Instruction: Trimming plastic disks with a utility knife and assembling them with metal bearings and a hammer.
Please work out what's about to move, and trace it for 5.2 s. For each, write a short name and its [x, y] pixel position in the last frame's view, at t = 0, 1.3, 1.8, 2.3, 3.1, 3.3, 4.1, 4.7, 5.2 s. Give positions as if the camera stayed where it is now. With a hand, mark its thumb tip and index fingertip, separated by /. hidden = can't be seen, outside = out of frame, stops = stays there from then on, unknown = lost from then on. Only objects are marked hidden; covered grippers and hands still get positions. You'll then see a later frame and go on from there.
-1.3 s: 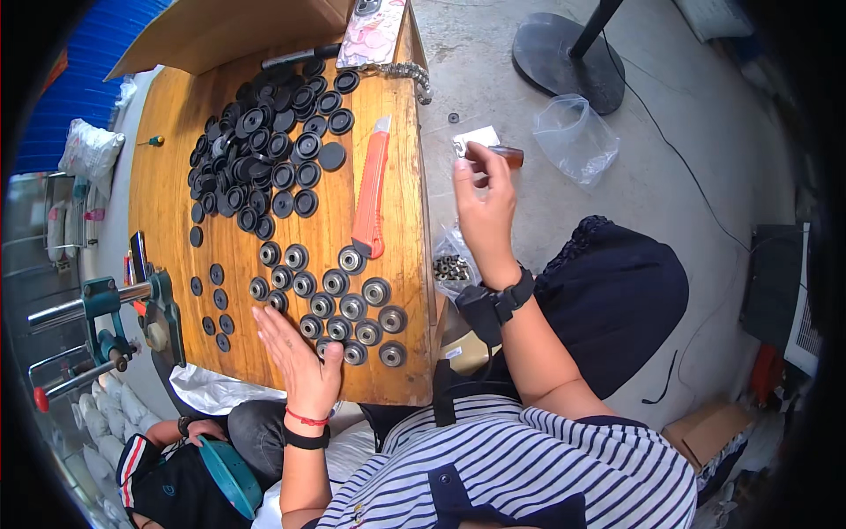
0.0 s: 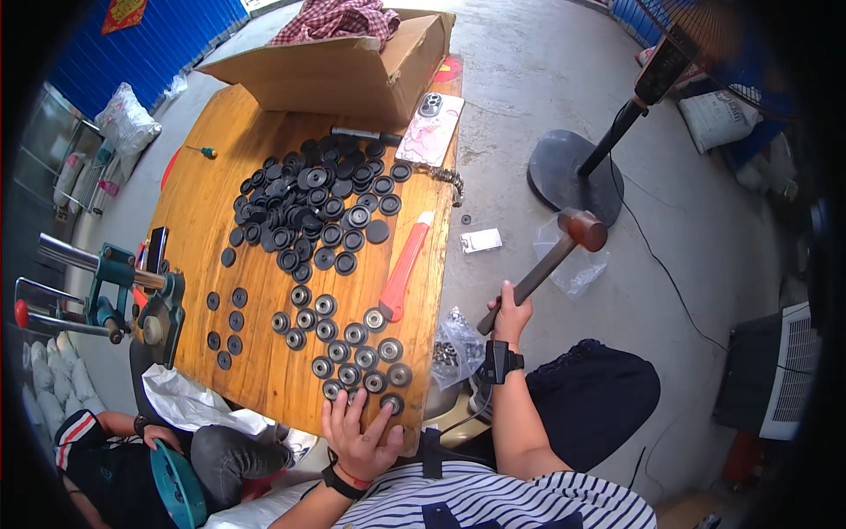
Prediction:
amber-headed mallet: [555, 257] [470, 423] [509, 371] [474, 398] [550, 500] [476, 415] [505, 409] [505, 398] [490, 375]
black disk with metal bearing: [391, 405] [391, 405] [391, 405] [377, 423] [355, 448] [343, 442] [299, 395] [268, 357] hidden
black disk with metal bearing: [399, 376] [399, 376] [399, 376] [399, 376] [399, 376] [399, 376] [319, 348] [267, 325] [269, 327]
left hand: [397, 431]/[389, 409] [396, 448]/[355, 424] [374, 435]/[365, 417] [405, 428]/[403, 407] [381, 461]/[340, 434] [374, 455]/[333, 424] [398, 446]/[390, 424] [278, 358]/[260, 338] [310, 365]/[278, 315]
right hand: [510, 279]/[514, 283] [451, 466]/[464, 444] [482, 410]/[494, 385] [460, 437]/[469, 404] [444, 490]/[439, 460] [452, 464]/[466, 442] [476, 452]/[479, 429] [482, 436]/[483, 417] [482, 414]/[476, 396]

